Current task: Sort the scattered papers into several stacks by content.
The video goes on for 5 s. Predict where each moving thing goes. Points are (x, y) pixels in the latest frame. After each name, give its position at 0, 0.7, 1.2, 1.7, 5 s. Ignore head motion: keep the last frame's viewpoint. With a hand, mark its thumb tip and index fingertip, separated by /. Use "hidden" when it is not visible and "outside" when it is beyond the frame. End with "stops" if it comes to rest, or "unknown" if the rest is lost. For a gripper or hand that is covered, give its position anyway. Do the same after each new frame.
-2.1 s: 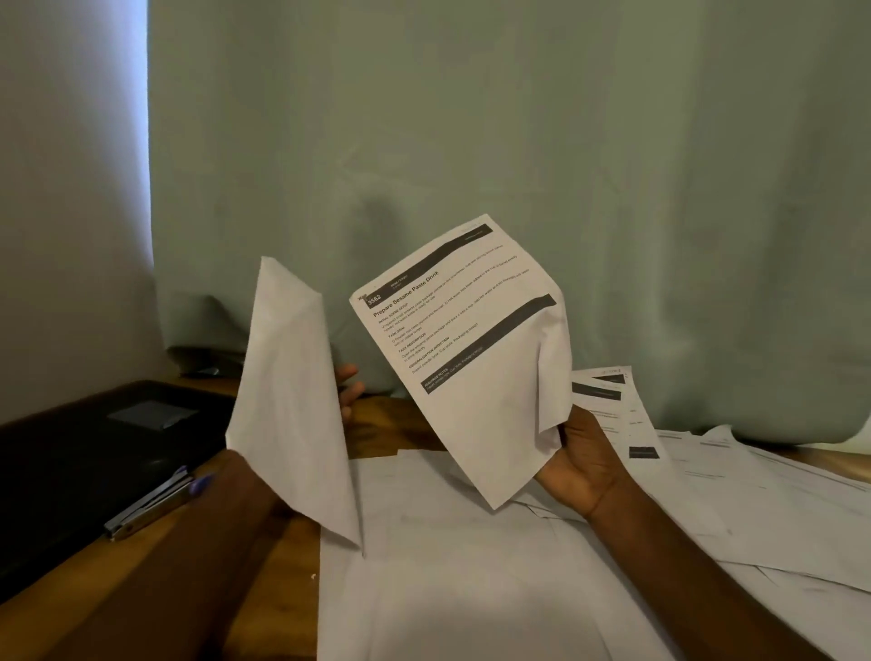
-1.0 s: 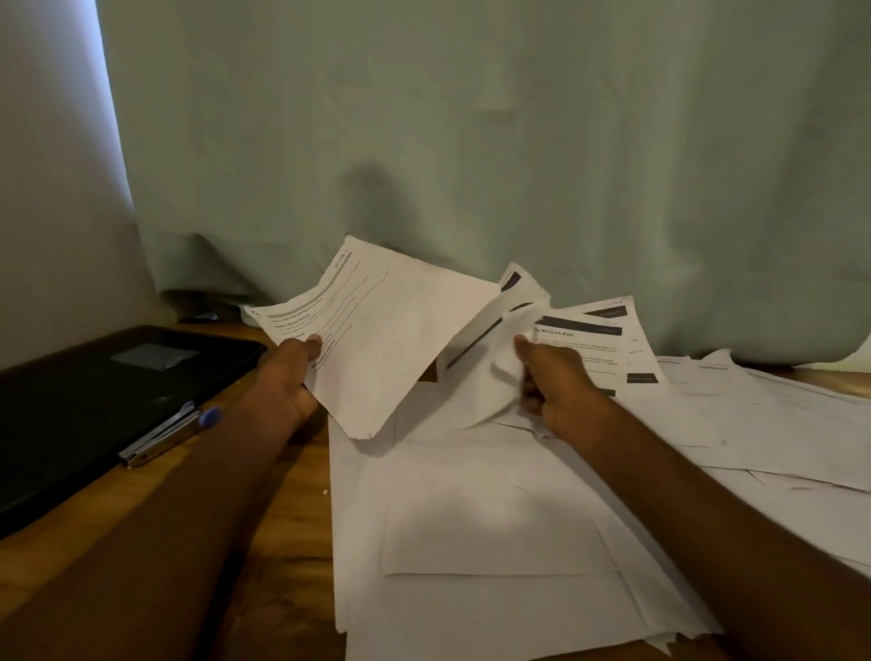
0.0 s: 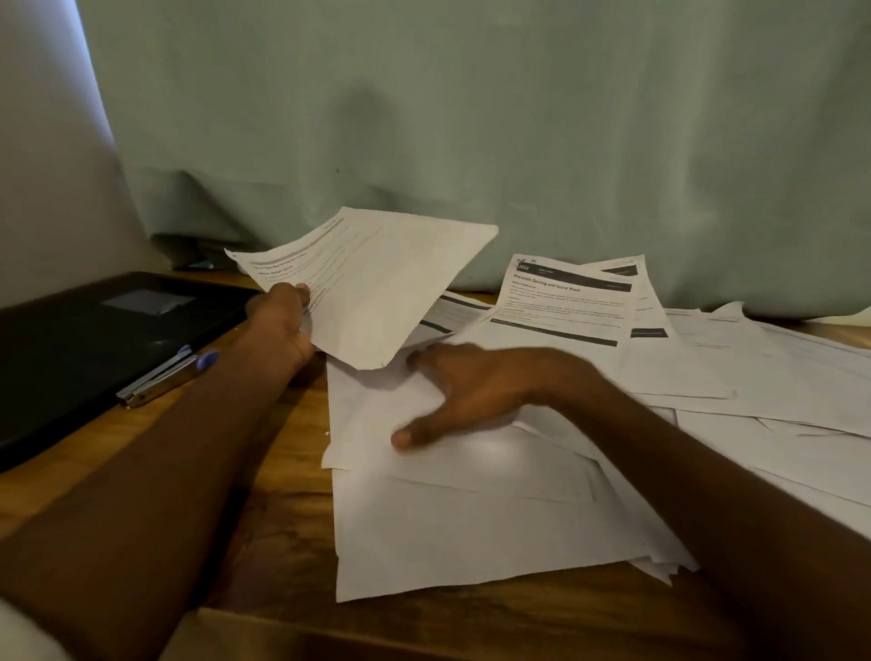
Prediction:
bundle of printed sheets with grey-header top page: (367, 279) (333, 252) (345, 251) (358, 250) (436, 329)
dark-banded sheet with powder title: (449, 429) (490, 306) (507, 269) (518, 243) hidden
white sheet with grey section header: hidden (462, 463) (462, 463) (462, 463) (550, 321)
right hand: (396, 436)/(407, 354) (506, 257)/(477, 260) unknown

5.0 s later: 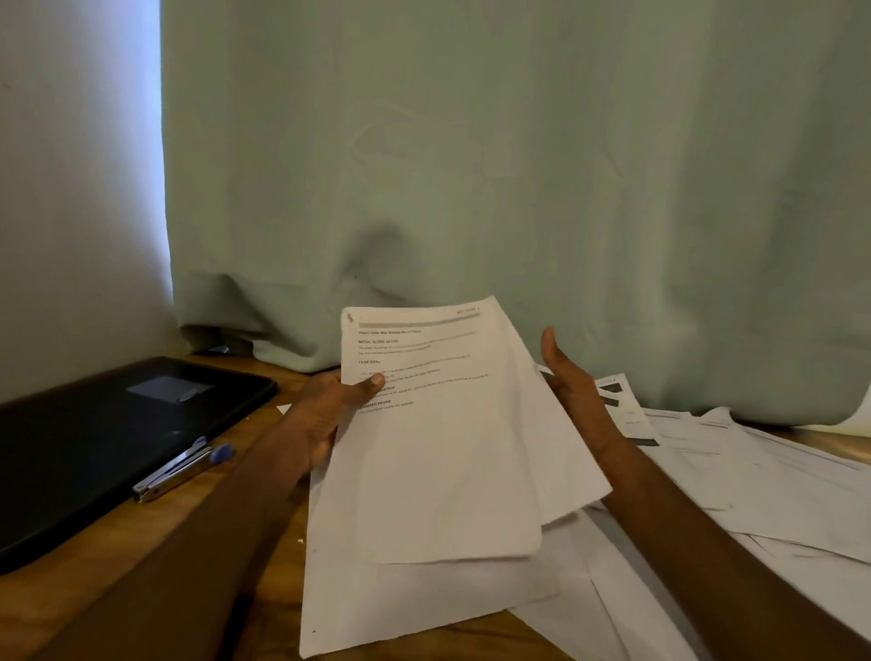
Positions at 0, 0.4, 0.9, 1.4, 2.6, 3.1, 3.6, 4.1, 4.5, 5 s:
bundle of printed sheets with grey-header top page: (438, 429) (394, 408) (288, 354) (289, 349) (307, 340) (294, 337) (311, 343) (342, 351) (344, 351) (365, 360)
dark-banded sheet with powder title: hidden hidden (412, 449) (395, 466) (418, 492) (400, 519) (415, 512) (439, 512) (454, 482) (506, 376)
white sheet with grey section header: (544, 429) (473, 432) (370, 413) (385, 395) (411, 386) (403, 350) (413, 359) (424, 401) (424, 398) (429, 461)
left hand: (388, 382)/(385, 369) (369, 380)/(356, 364) (241, 352)/(214, 349) (242, 350)/(218, 345) (264, 346)/(240, 340) (258, 353)/(238, 350) (274, 353)/(255, 350) (299, 356)/(286, 349) (301, 357)/(288, 351) (322, 357)/(301, 337)
right hand: (539, 334)/(515, 366) (498, 384)/(479, 393) (419, 454)/(416, 467) (434, 464)/(443, 462) (414, 483)/(456, 453) (403, 490)/(455, 450) (417, 470)/(470, 443) (454, 480)/(482, 446) (488, 456)/(503, 423) (521, 384)/(563, 328)

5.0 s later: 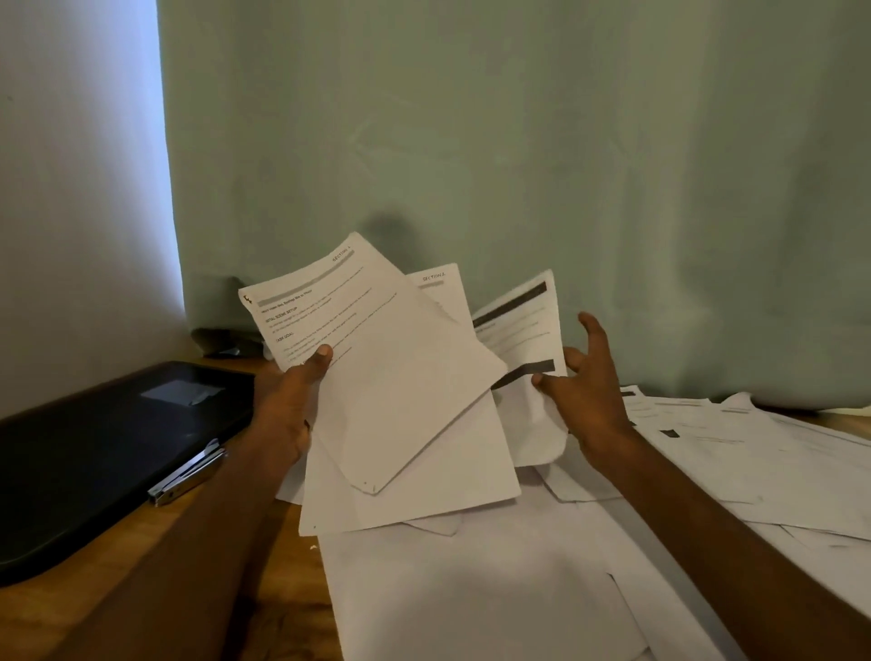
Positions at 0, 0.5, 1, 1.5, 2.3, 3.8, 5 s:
bundle of printed sheets with grey-header top page: (374, 357) (375, 355) (364, 346) (401, 380) (263, 343) (333, 359) (400, 398)
dark-banded sheet titled Prepare Sesame Paste: hidden hidden hidden hidden (411, 479) (446, 394) (485, 389)
dark-banded sheet with powder title: (517, 368) (514, 356) (515, 357) (477, 363) hidden hidden hidden
left hand: (331, 355)/(309, 336) (330, 351)/(310, 329) (329, 349)/(314, 327) (352, 370)/(347, 352) (271, 364)/(271, 357) (299, 361)/(290, 344) (370, 400)/(366, 365)
right hand: (533, 375)/(575, 317) (553, 361)/(559, 340) (545, 364)/(547, 340) (489, 368)/(469, 366) (464, 450)/(471, 414) (490, 393)/(484, 350) (480, 393)/(482, 350)

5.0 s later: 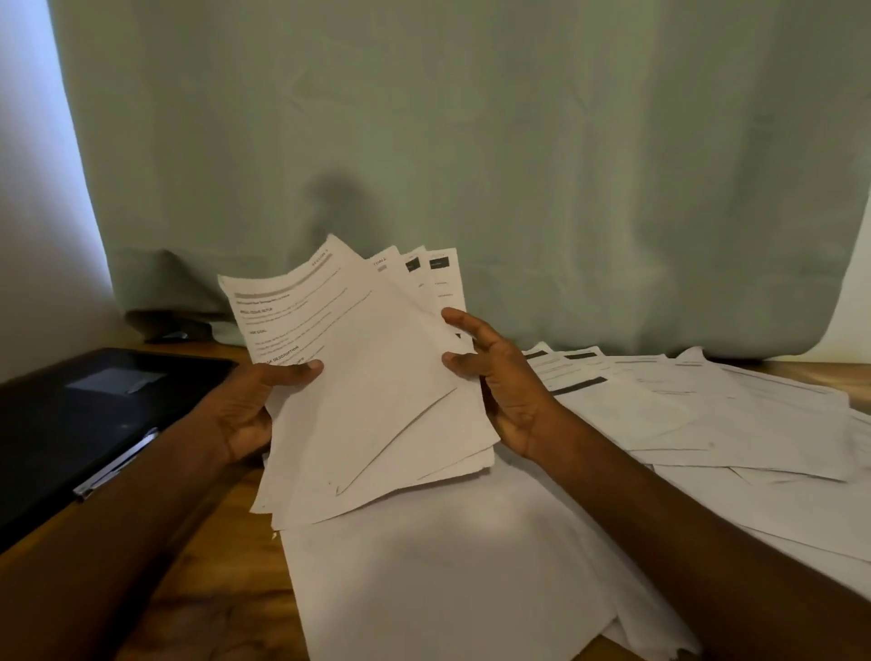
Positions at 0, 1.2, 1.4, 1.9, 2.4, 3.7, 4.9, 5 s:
bundle of printed sheets with grey-header top page: (357, 371) (363, 406) (352, 376) (328, 327) (334, 324) (394, 332) (411, 315) (370, 303)
dark-banded sheet titled Quick Wash: (578, 395) (521, 415) (530, 410) (503, 330) (492, 326) hidden hidden hidden
dark-banded sheet titled Family Photo Wall: (633, 402) (633, 402) (633, 402) (633, 402) (633, 402) (633, 402) (564, 380) (555, 363)
left hand: (323, 374)/(319, 338) (323, 395)/(327, 369) (316, 373)/(306, 341) (299, 346)/(283, 311) (299, 340)/(279, 301) (327, 320)/(327, 296) (393, 335)/(392, 314) (365, 322)/(370, 299)
right hand: (439, 360)/(440, 316) (517, 405)/(558, 382) (557, 389)/(569, 384) (532, 326)/(534, 323) (509, 331)/(508, 320) (452, 312)/(457, 291) (603, 359)/(603, 347) (599, 340)/(600, 333)

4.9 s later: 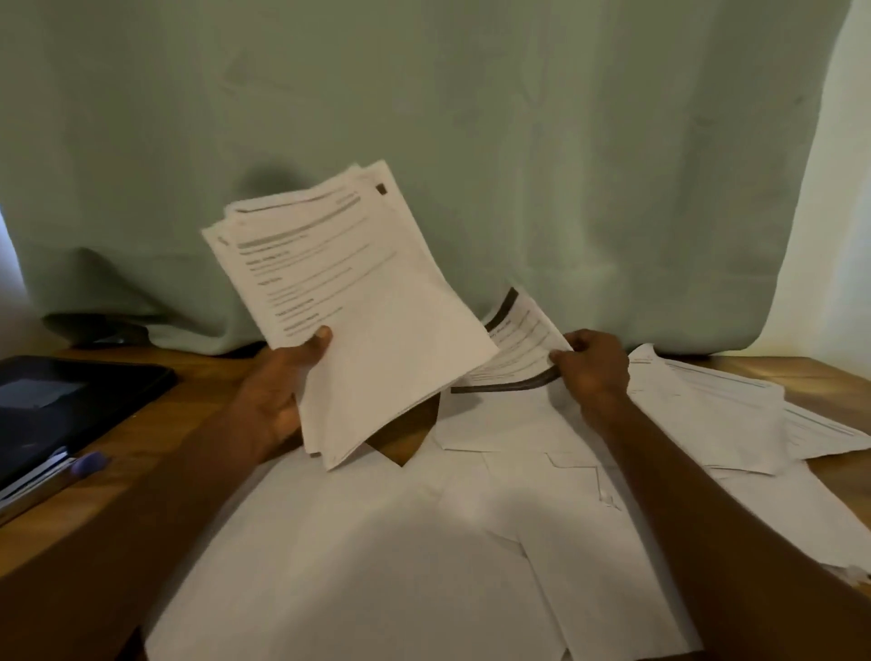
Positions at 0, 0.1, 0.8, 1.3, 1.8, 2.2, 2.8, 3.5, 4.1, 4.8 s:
bundle of printed sheets with grey-header top page: (354, 316) (309, 305) (335, 305) (335, 308) (396, 356) (402, 373) (357, 326) (390, 382) (372, 375) (369, 362)
dark-banded sheet titled Family Photo Wall: (510, 382) (501, 366) (480, 327) (479, 316) (493, 362) (495, 371) (482, 351) hidden hidden hidden
white text sheet with thin grey header: (620, 407) (620, 407) (620, 407) (620, 407) (620, 407) (620, 407) (620, 407) (576, 414) (538, 362) (521, 325)
left hand: (334, 338)/(335, 316) (302, 325)/(309, 300) (302, 325)/(302, 292) (305, 330)/(305, 296) (358, 344)/(351, 317) (350, 365)/(348, 341) (328, 335)/(329, 309) (351, 365)/(343, 332) (331, 366)/(330, 339) (325, 355)/(320, 321)
right hand: (554, 359)/(554, 347) (549, 340)/(550, 332) (525, 298)/(522, 293) (521, 292)/(517, 287) (480, 304)/(462, 303) (486, 336)/(479, 329) (490, 314)/(475, 308) (575, 390)/(605, 394) (570, 350)/(576, 343) (557, 312)/(556, 304)

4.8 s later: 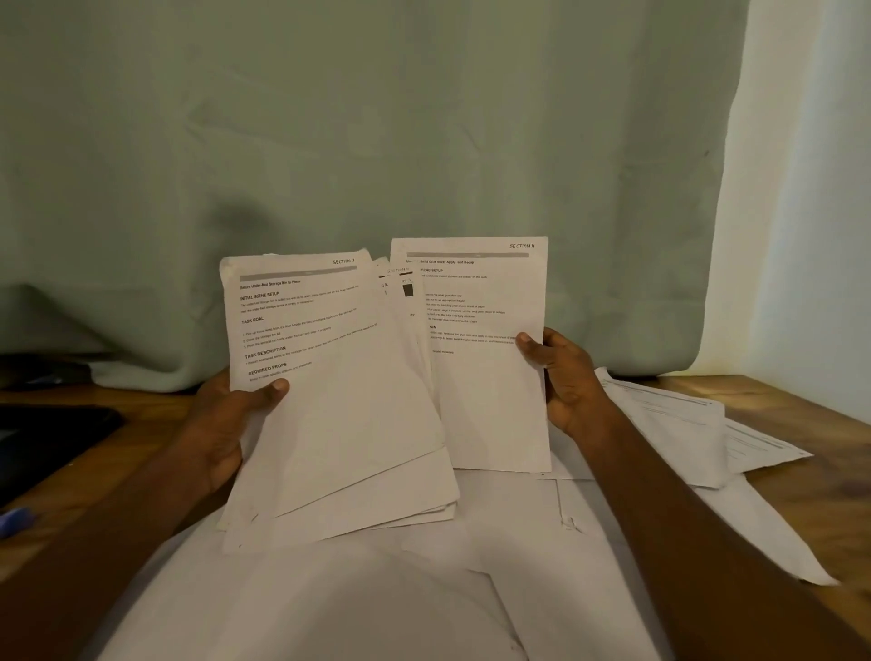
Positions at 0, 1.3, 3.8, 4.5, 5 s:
bundle of printed sheets with grey-header top page: (331, 395) (374, 414) (386, 390) (377, 386) (373, 386)
white text sheet with thin grey header: (674, 429) (587, 431) hidden hidden hidden
white lightly printed sheet: hidden (601, 505) (595, 446) (618, 464) (607, 464)
left hand: (285, 389)/(280, 355) (333, 397)/(340, 374) (359, 380)/(354, 364) (348, 383)/(346, 351) (340, 387)/(336, 357)
right hand: (514, 340)/(514, 332) (606, 421)/(642, 411) (617, 420)/(633, 410) (603, 405)/(605, 407) (607, 429)/(643, 410)

